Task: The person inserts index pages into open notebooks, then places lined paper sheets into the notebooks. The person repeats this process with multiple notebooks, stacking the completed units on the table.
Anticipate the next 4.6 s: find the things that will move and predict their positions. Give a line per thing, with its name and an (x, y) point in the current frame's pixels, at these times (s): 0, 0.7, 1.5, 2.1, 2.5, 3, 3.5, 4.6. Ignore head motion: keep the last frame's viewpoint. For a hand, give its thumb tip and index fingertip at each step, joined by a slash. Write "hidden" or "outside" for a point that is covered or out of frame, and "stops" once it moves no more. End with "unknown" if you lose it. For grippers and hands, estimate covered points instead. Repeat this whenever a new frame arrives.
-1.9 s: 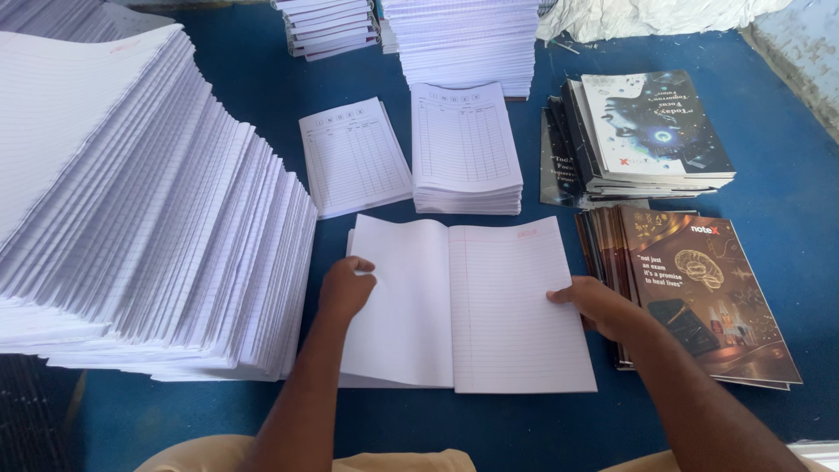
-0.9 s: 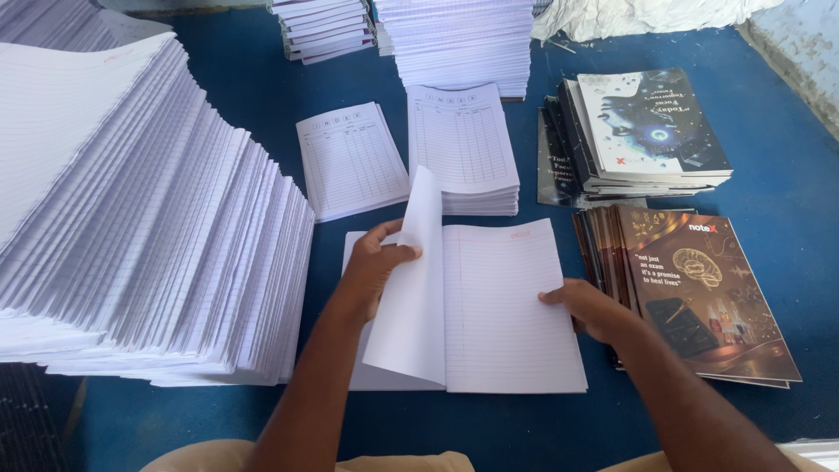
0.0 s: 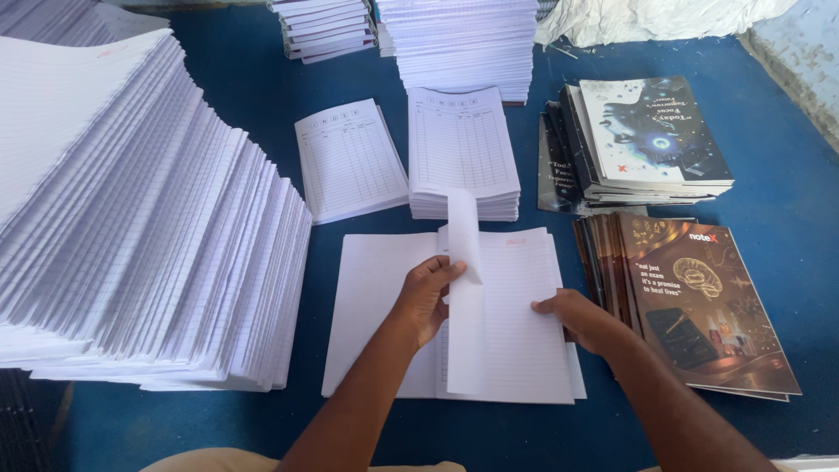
folded bundle of lined sheets with index page: (501, 312) (502, 311) (498, 311) (501, 311) (502, 310) (508, 281) (517, 245) (527, 251)
left hand: (467, 263)/(470, 264) (483, 281)/(488, 282) (500, 300)/(498, 284) (435, 281)/(433, 271) (438, 280)/(448, 283) (447, 258)/(455, 262) (452, 242)/(460, 238) (465, 258)/(463, 246)
right hand: (532, 302)/(546, 305) (532, 301)/(547, 305) (544, 286)/(541, 301) (526, 308)/(535, 310) (525, 301)/(528, 299) (536, 277)/(533, 272) (547, 260)/(543, 244) (542, 271)/(546, 240)

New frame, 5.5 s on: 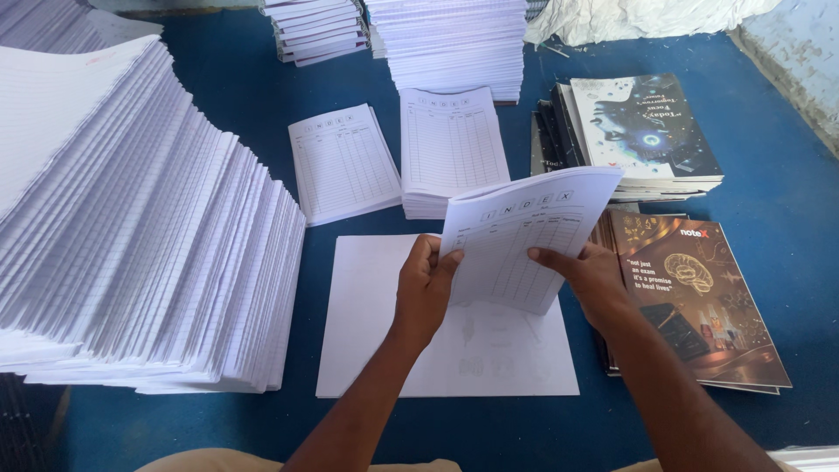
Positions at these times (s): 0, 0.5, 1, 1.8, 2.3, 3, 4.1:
folded bundle of lined sheets with index page: (518, 243) (511, 238) (501, 239) (478, 304) (481, 316) (467, 277) (445, 225)
left hand: (458, 252)/(455, 258) (452, 247)/(452, 250) (446, 240)/(456, 245) (428, 281)/(436, 286) (431, 301)/(436, 299) (419, 265)/(424, 259) (403, 238)/(406, 230)
right hand: (533, 260)/(541, 255) (527, 252)/(526, 245) (525, 253)/(527, 246) (503, 296)/(508, 292) (502, 314)/(505, 307) (513, 317)/(508, 308) (510, 279)/(499, 270)

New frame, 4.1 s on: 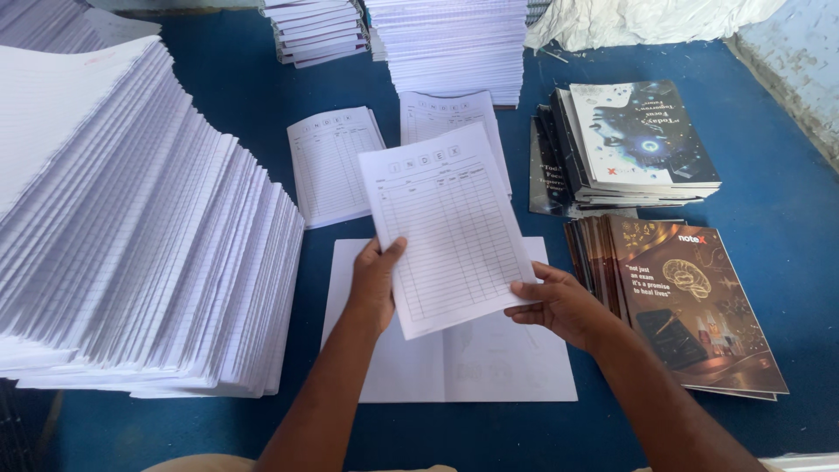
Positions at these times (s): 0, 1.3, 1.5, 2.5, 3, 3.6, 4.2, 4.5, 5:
folded bundle of lined sheets with index page: (447, 228) (486, 156) (482, 144) (459, 128) (459, 133) stops
left hand: (406, 241)/(408, 233) (409, 253)/(454, 272) (413, 256)/(450, 275) (422, 253)/(452, 275) (424, 253)/(451, 274) (425, 254)/(452, 274) (427, 254)/(453, 273) stops
right hand: (512, 284)/(501, 274) (534, 214)/(525, 204) (529, 196)/(521, 190) (501, 161)/(496, 158) (500, 162)/(497, 162) (496, 164)/(505, 165) (493, 167)/(505, 167) (494, 177)/(517, 173) (450, 156)/(458, 136)

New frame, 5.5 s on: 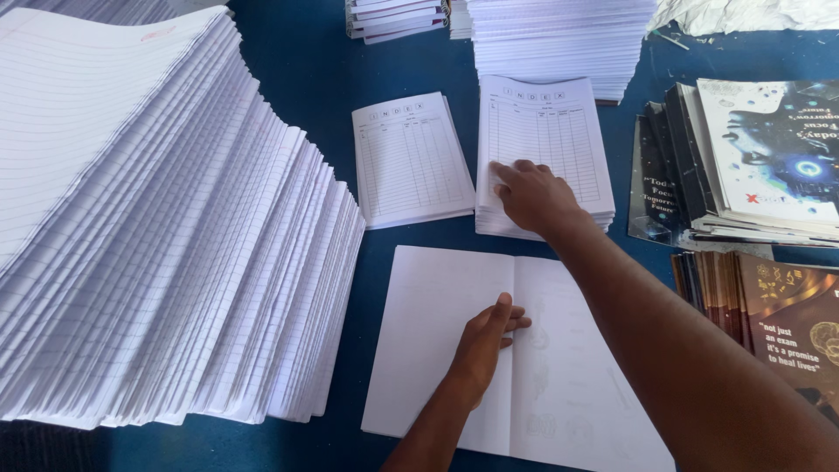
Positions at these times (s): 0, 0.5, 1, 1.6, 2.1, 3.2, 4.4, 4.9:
left hand: (504, 292)/(521, 312) (504, 290)/(522, 312) (514, 293)/(515, 298) (517, 170)/(487, 157) (528, 163)/(485, 139) (519, 129)/(480, 102) (509, 123)/(473, 94) (509, 124)/(493, 115)
right hand: (502, 187)/(497, 166) (498, 194)/(494, 167) (498, 195)/(492, 167) (498, 192)/(492, 174) (500, 190)/(495, 177) (493, 186)/(491, 167) (554, 137)/(599, 115) (585, 115)/(574, 142)

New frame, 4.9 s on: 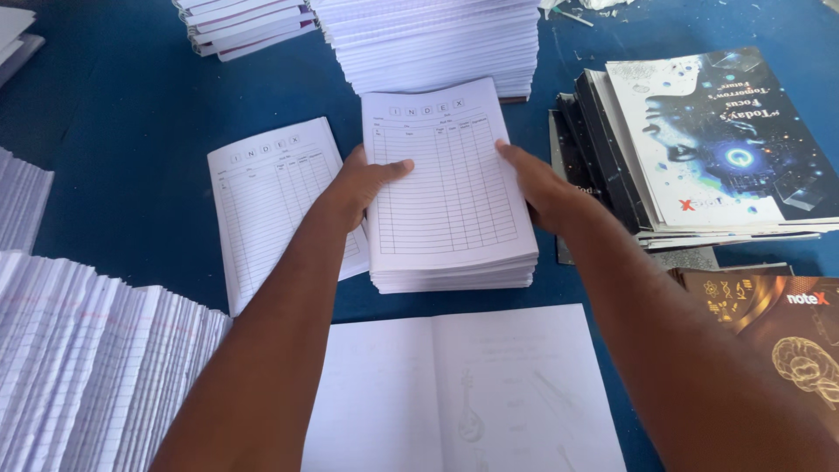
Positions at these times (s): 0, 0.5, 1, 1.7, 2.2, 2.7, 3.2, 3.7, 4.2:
left hand: (412, 164)/(397, 149) (407, 155)/(396, 149) (412, 153)/(363, 118) (420, 158)/(406, 151) (418, 163)/(405, 172) (416, 170)/(409, 175) (439, 202)/(414, 187) (445, 225)/(419, 184) (440, 338)/(422, 276)
right hand: (498, 143)/(496, 168) (504, 158)/(500, 160) (503, 156)/(510, 151) (500, 165)/(534, 138) (471, 179)/(483, 137) (465, 187)/(477, 175) (445, 227)/(480, 173) (448, 247)/(480, 166) (448, 253)/(482, 169)

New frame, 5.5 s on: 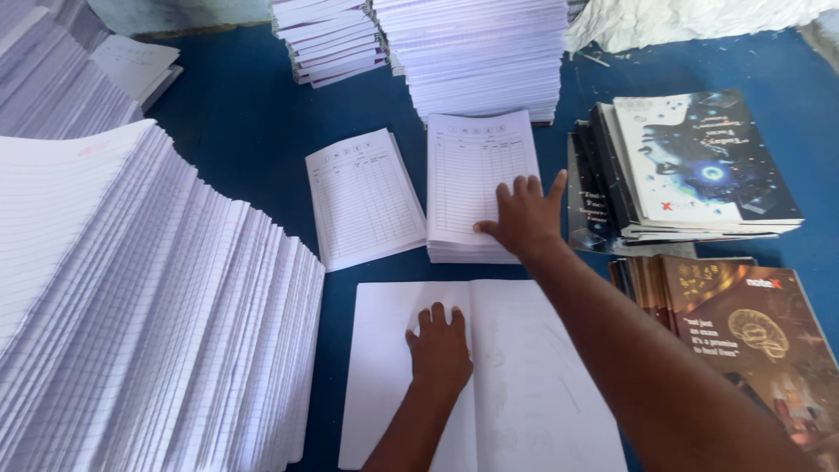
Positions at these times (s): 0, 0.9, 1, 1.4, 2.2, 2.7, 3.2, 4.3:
left hand: (464, 355)/(453, 310) (460, 355)/(454, 312) (462, 355)/(454, 312) (465, 354)/(454, 311) (464, 353)/(454, 313) (465, 357)/(444, 290) (463, 361)/(433, 278) (441, 320)/(428, 290)
right hand: (477, 229)/(505, 187) (482, 338)/(498, 296) (484, 361)/(495, 318) (482, 398)/(492, 349) (475, 410)/(498, 355) stops

